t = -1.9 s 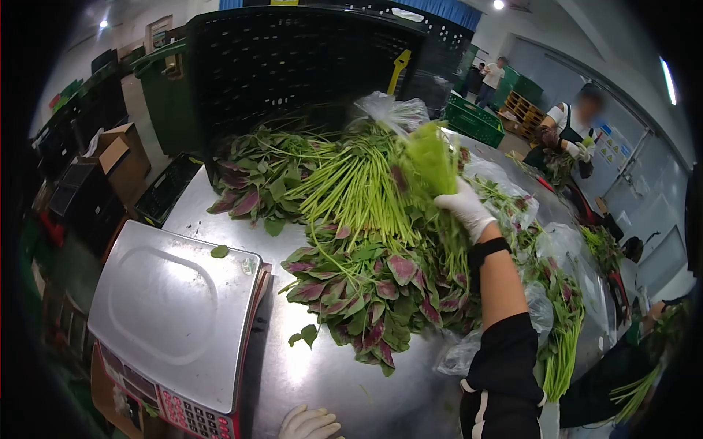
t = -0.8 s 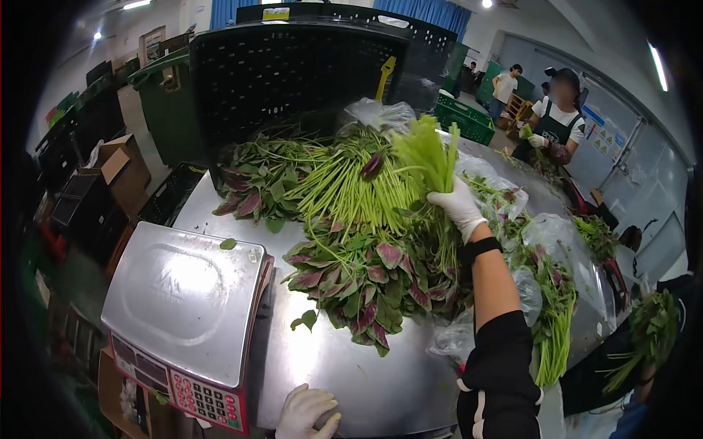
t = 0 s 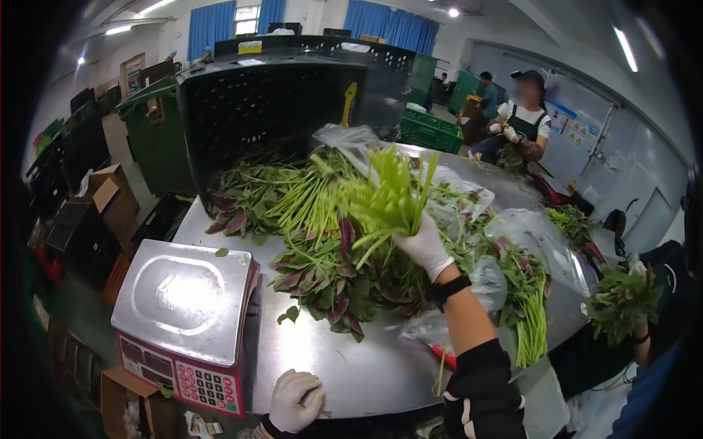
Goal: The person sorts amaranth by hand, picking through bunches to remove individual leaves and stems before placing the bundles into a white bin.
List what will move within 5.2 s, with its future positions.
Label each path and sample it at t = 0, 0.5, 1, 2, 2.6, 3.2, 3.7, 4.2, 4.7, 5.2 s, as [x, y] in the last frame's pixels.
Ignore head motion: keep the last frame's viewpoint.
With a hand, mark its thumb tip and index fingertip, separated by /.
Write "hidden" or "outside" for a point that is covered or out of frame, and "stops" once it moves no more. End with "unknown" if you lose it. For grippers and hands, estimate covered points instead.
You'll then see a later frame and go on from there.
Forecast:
large amaranth bunch: [395, 225] [373, 353] [404, 387] [386, 411] [379, 434] [379, 406] [377, 407] [384, 420] outside [384, 419]
single amaranth stem with purple leaves: hidden hidden hidden [319, 391] [319, 391] [325, 366] [320, 386] outside [271, 334] [275, 353]
left hand: [321, 394]/[318, 384] [314, 322]/[343, 333] [379, 399]/[404, 397] [383, 433]/[404, 422] [369, 432]/[382, 421] [355, 422]/[368, 417] [341, 426]/[351, 421] [311, 438]/[324, 437] [245, 355]/[220, 333] outside
right hand: [393, 231]/[394, 210] [384, 355]/[382, 341] [392, 374]/[385, 365] [419, 426]/[424, 411] outside/[345, 431] outside/[337, 423] outside outside outside outside

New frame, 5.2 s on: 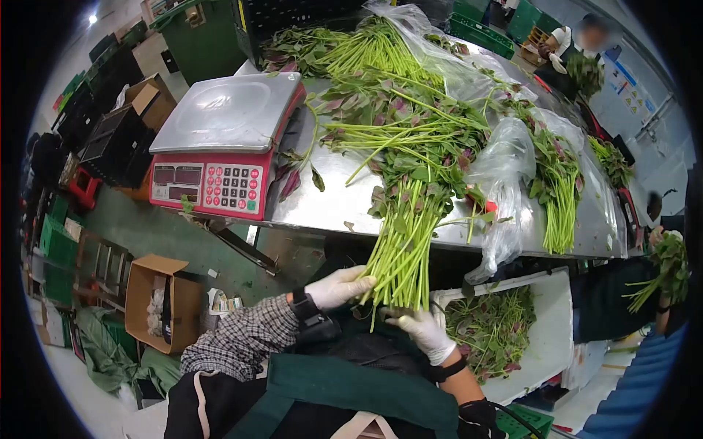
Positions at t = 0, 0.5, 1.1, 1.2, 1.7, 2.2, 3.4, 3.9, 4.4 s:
green amaranth leaf: hidden hidden hidden hidden hidden hidden [449, 268] [514, 276] [480, 267]
left hand: [374, 280]/[382, 274] [357, 257]/[385, 266] [372, 278]/[383, 263] [372, 279]/[382, 261] [369, 261]/[386, 263] [385, 270]/[395, 259] [377, 292]/[389, 268] [414, 310]/[421, 311] [388, 202]/[390, 195]
right hand: [400, 318]/[393, 294] [389, 327]/[379, 332] [416, 262]/[416, 253] [397, 251]/[395, 241] [409, 278]/[413, 277] [429, 258]/[431, 250] [453, 275]/[452, 271] [519, 275]/[511, 274] [480, 302]/[489, 285]

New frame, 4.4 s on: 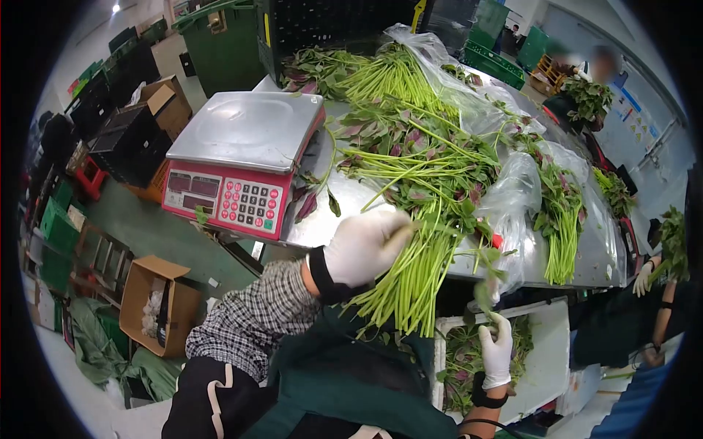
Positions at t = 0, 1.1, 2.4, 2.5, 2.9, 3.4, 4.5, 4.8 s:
small amaranth bunch: [420, 172] [394, 77] [379, 219] [380, 221] [380, 226] [384, 230] stops
left hand: [407, 235]/[408, 227] [383, 103]/[397, 109] [378, 262]/[403, 257] [380, 266]/[404, 260] [380, 267]/[407, 269] [389, 272]/[413, 267] [398, 289]/[410, 289] [393, 282]/[404, 283]
right hand: [482, 329]/[491, 314] [453, 333]/[456, 324] [423, 302]/[431, 279] [413, 301]/[416, 281] [399, 303]/[401, 300] [437, 324]/[441, 310] [405, 271]/[406, 252] [426, 300]/[427, 297]

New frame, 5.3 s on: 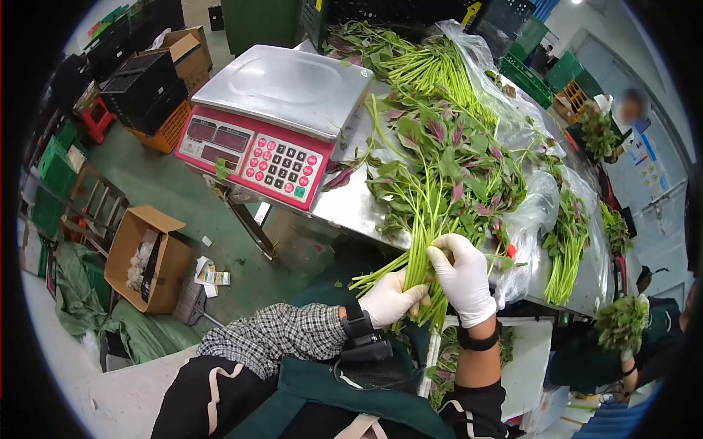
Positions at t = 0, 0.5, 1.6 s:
right hand: [432, 254]/[437, 250] [445, 241]/[445, 220] [460, 234]/[453, 232]

